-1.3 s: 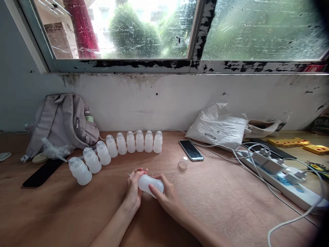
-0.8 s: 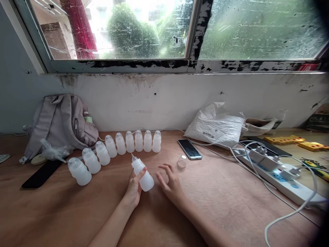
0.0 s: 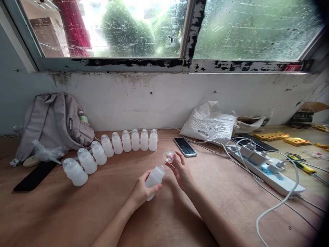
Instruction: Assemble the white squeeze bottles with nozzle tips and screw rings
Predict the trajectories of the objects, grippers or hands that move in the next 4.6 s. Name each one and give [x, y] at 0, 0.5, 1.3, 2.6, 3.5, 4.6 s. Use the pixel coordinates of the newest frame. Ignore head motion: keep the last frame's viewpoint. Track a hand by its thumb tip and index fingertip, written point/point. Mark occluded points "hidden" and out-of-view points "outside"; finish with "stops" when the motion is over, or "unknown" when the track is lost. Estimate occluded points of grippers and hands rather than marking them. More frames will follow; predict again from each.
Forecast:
white plastic bottle: [154, 181] [153, 181] [152, 177] [153, 166] [162, 142] [163, 142]
clear bottle cap: [169, 157] [161, 164] [156, 165] [154, 156] [164, 134] [164, 134]
left hand: [161, 185]/[159, 174] [160, 183]/[159, 174] [160, 184]/[156, 173] [146, 176]/[148, 170] [146, 179]/[149, 173] [146, 180]/[148, 174]
right hand: [175, 155]/[174, 152] [165, 163]/[162, 157] [159, 166]/[158, 160] [153, 175]/[154, 165] [162, 151]/[164, 145] [164, 151]/[162, 148]

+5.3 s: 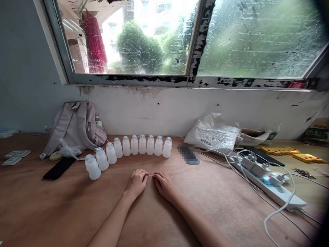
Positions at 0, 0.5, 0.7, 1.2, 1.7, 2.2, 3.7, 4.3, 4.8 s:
white plastic bottle: [93, 168] [93, 168] [92, 167] [100, 166] [154, 177] [156, 178] [154, 186] [156, 195] [153, 189]
clear bottle cap: [89, 160] [89, 160] [89, 160] [100, 154] [163, 174] [167, 171] [177, 166] stops
clear nozzle tip: hidden hidden hidden hidden hidden hidden [161, 165] [166, 171] [164, 168]
left hand: [147, 175]/[150, 176] [128, 171]/[129, 165] [101, 165]/[84, 157] [109, 170]/[101, 169] [152, 182]/[154, 171] [157, 184]/[158, 174] [161, 182]/[160, 182] [156, 181]/[165, 192] [156, 181]/[162, 188]
right hand: [157, 180]/[152, 178] [165, 174]/[160, 171] [164, 175]/[159, 173] [164, 173]/[159, 172] [164, 171]/[162, 165] [164, 168]/[163, 167] [169, 166]/[163, 161] [163, 173]/[155, 171] [169, 165]/[165, 169]

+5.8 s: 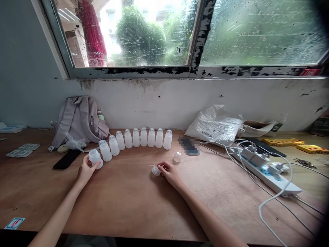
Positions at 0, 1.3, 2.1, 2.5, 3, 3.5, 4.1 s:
white screw ring: [156, 171] [147, 159] [129, 156] stops
clear nozzle tip: [158, 168] [149, 156] stops
white plastic bottle: [105, 152] [105, 152] [105, 152] [105, 148] [106, 151] [145, 163] [150, 169]
clear bottle cap: [103, 144] [103, 144] [103, 144] [115, 147] [130, 151] [146, 154] [153, 155]
left hand: [100, 161]/[91, 154] [150, 162]/[149, 158] [131, 155]/[125, 151] [112, 143]/[102, 136] [114, 146]/[106, 139] [148, 161]/[141, 148] [155, 166]/[155, 167]
right hand: [159, 165]/[158, 167] [150, 153]/[152, 158] [152, 157]/[151, 153] [152, 157]/[151, 152] [154, 156]/[152, 152] [155, 153]/[154, 150] [155, 149]/[151, 154]

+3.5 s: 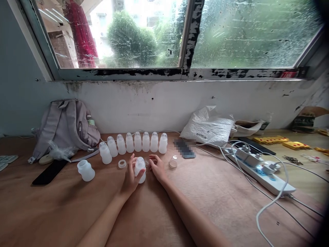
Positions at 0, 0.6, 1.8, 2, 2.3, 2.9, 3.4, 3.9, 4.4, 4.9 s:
white plastic bottle: [140, 171] [145, 177] [146, 180] [146, 181] [144, 180] [148, 181] [148, 183] [146, 180] [146, 180] [154, 195]
clear bottle cap: [140, 162] [148, 162] [150, 164] [151, 164] [151, 164] [151, 164] [160, 158] [164, 160] [167, 161] [167, 161]
white screw ring: hidden hidden hidden hidden hidden hidden [151, 169] [148, 166] [147, 165] [157, 174]
clear nozzle tip: hidden hidden hidden hidden hidden hidden [154, 163] [149, 159] stops
left hand: [143, 169]/[135, 155] [150, 174]/[150, 175] [151, 177]/[152, 176] [151, 177]/[152, 179] [144, 172]/[155, 176] [154, 180]/[152, 176] [154, 182]/[152, 178] [154, 176]/[150, 176] [153, 176]/[150, 174] [157, 190]/[162, 187]
right hand: [150, 159]/[149, 156] [150, 156]/[146, 160] [150, 155]/[147, 158] [150, 155]/[150, 159] [152, 154]/[150, 158] [152, 154]/[151, 157] [161, 153]/[160, 152] [164, 161]/[164, 155] [165, 158]/[166, 152] [152, 168]/[154, 174]

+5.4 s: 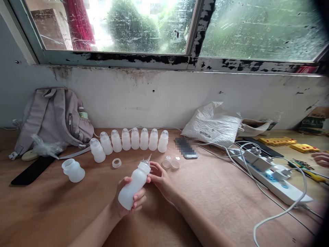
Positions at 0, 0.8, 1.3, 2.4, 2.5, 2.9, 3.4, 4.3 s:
white plastic bottle: [133, 188] [140, 193] [138, 175] [85, 162] stops
white screw ring: [144, 167] [152, 174] [152, 168] [146, 180] [145, 180] [145, 182] [145, 179] [137, 169]
clear nozzle tip: [148, 161] [156, 171] [156, 166] [148, 178] [148, 177] [147, 178] [147, 176] [148, 169]
left hand: [131, 175]/[149, 182] [141, 174]/[155, 187] [142, 175]/[140, 166] [90, 158]/[84, 150] [89, 160]/[84, 151] [90, 160]/[85, 151] [133, 181]/[135, 166] [138, 172]/[138, 163]
right hand: [151, 173]/[148, 164] [157, 166]/[156, 168] [160, 163]/[157, 160] [149, 174]/[146, 174] [149, 175]/[146, 174] [146, 177]/[144, 176] [147, 177]/[149, 180] [153, 169]/[150, 165]

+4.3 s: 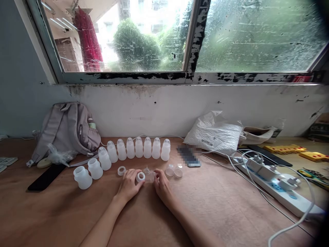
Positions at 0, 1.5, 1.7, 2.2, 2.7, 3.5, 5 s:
white screw ring: [141, 177] [125, 171] stops
white plastic bottle: [104, 158] [104, 158] [105, 159] [128, 172] [142, 178] [146, 198] [147, 185]
clear bottle cap: [102, 151] [102, 151] [102, 151] [130, 167] [143, 171] [154, 174] [164, 170]
left hand: [142, 180]/[142, 171] [116, 161]/[113, 153] [107, 153]/[100, 146] [133, 172]/[129, 160] [149, 183]/[141, 171] [146, 195]/[157, 195] [147, 191]/[146, 179]
right hand: [156, 177]/[153, 172] [155, 174]/[152, 172] [156, 174]/[152, 172] [160, 172]/[156, 167] unknown

